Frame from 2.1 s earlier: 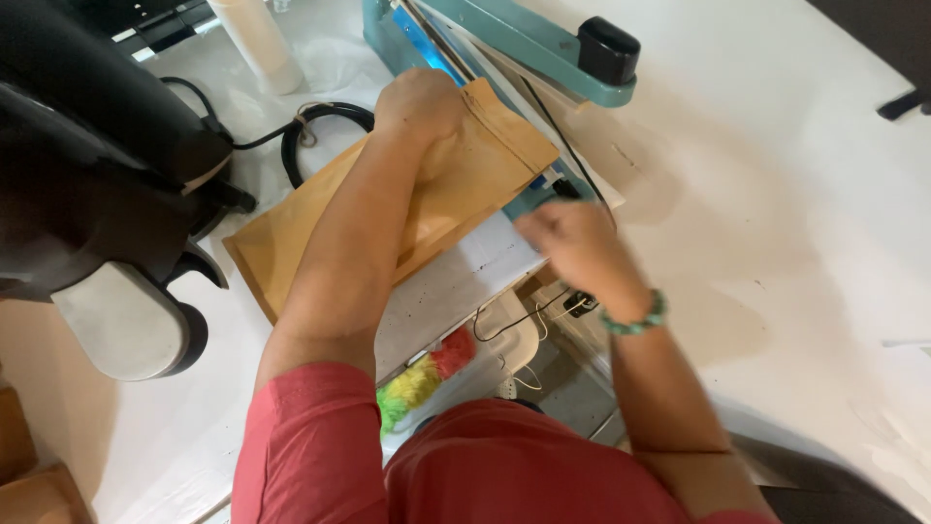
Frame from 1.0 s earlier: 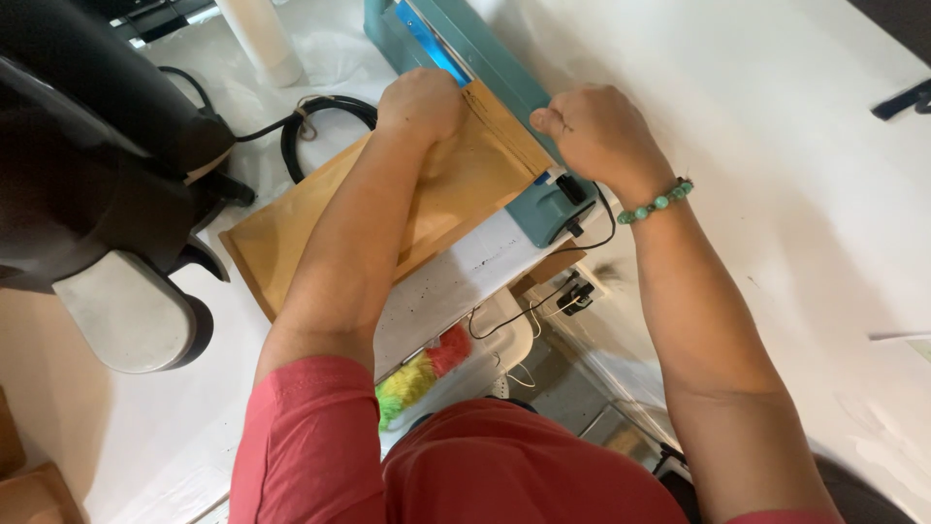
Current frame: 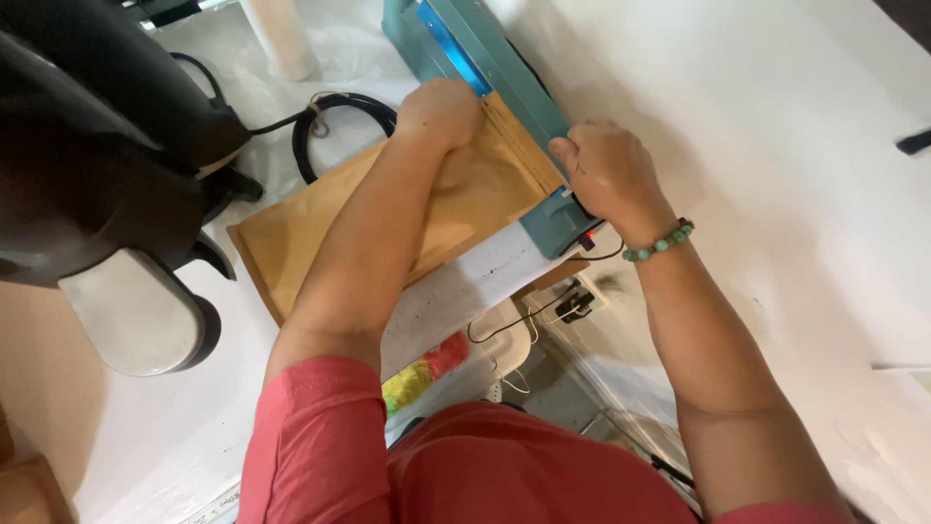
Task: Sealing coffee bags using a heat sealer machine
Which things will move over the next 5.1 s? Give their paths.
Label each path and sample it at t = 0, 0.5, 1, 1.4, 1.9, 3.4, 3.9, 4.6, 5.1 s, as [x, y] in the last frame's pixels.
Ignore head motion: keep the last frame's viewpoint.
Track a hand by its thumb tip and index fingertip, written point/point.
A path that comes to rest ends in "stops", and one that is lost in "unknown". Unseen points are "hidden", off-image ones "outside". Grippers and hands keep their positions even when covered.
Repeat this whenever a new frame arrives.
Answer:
kraft paper coffee bag: [410, 204] [408, 206] [407, 204] [410, 203] [410, 203] [292, 297] [385, 196] [427, 233] [422, 216]
teal heat sealer lever with black knob: [521, 90] [518, 84] [519, 85] [519, 86] [541, 53] [541, 29] stops
left hand: [451, 112]/[459, 126] [449, 121]/[460, 134] [454, 131]/[463, 138] [455, 122]/[463, 136] [449, 130]/[462, 127] [151, 393]/[257, 186] [272, 67]/[298, 55] [477, 109]/[460, 132] [459, 104]/[460, 122]
right hand: [555, 137]/[588, 170] [558, 137]/[585, 170] [559, 134]/[589, 170] [559, 135]/[591, 167] [633, 108]/[646, 80] [284, 292]/[284, 136] [450, 187]/[445, 221] [514, 250]/[521, 228] [521, 193]/[511, 183]

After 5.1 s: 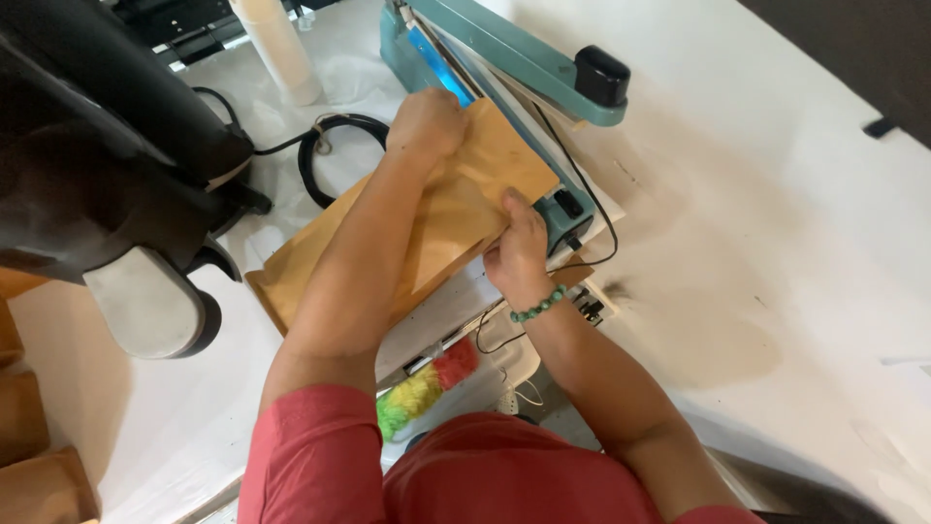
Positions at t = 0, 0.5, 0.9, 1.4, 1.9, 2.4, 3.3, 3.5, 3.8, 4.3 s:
teal heat sealer lever with black knob: [512, 58] [512, 58] [512, 58] [498, 52] [495, 75] [493, 81] [475, 79] stops
left hand: [445, 118]/[448, 134] [444, 117]/[448, 131] [456, 112]/[451, 132] [456, 111]/[452, 128] [462, 110]/[454, 128] [453, 115]/[449, 130] [463, 135]/[455, 127] stops
right hand: [505, 196]/[495, 187] [494, 195]/[491, 200] [554, 206]/[553, 219] [529, 83]/[580, 115] [529, 123]/[572, 150] [527, 142]/[564, 164] [526, 135]/[561, 165] [526, 132]/[559, 166] stops

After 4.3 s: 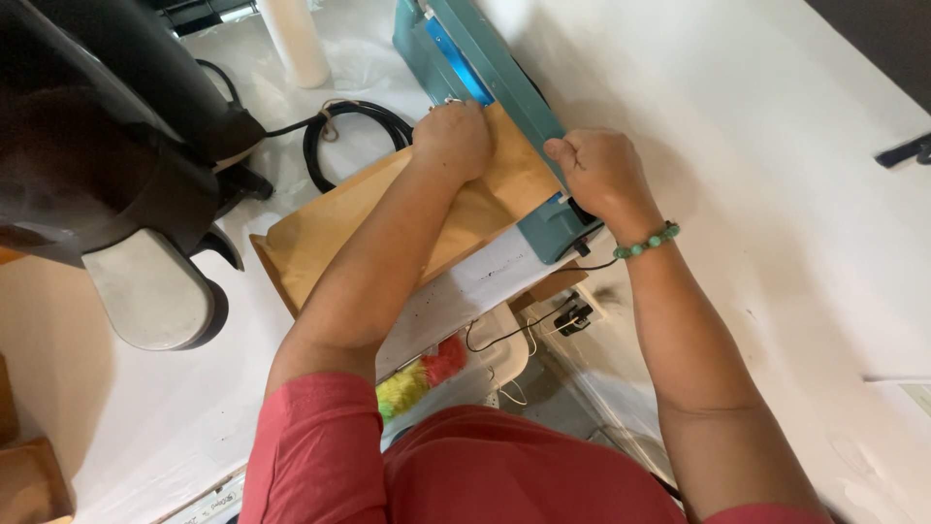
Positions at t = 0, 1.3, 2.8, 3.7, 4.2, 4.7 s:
kraft paper coffee bag: [419, 208] [424, 322] outside outside outside outside
teal heat sealer lever with black knob: [512, 84] [425, 2] stops
left hand: [469, 133]/[464, 122] [505, 236]/[434, 241] outside outside outside outside
right hand: [550, 136]/[573, 170] [573, 306]/[557, 244] outside outside outside outside

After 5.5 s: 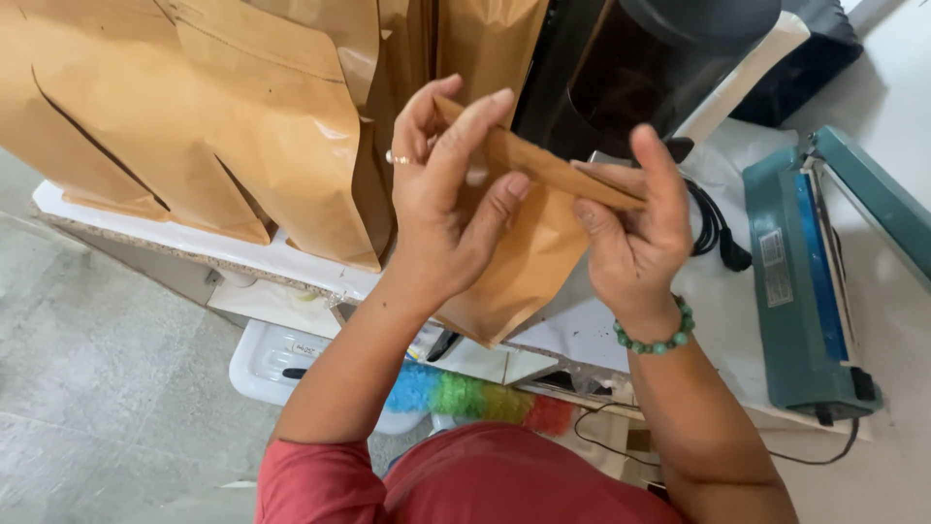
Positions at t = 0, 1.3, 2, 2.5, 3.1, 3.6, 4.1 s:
kraft paper coffee bag: [516, 226] [481, 140] [477, 119] [476, 100] [479, 96] [480, 100] [473, 116]
left hand: [519, 172]/[497, 99] [488, 255]/[410, 203] [504, 213]/[420, 157] [504, 189]/[419, 133] [502, 175]/[424, 135] [501, 167]/[420, 133] [481, 222]/[451, 186]
right hand: [582, 202]/[630, 145] [486, 257]/[524, 201] [480, 290]/[485, 262] [486, 288]/[486, 260] [487, 279]/[484, 256] [487, 275]/[485, 255] [479, 276]/[478, 255]

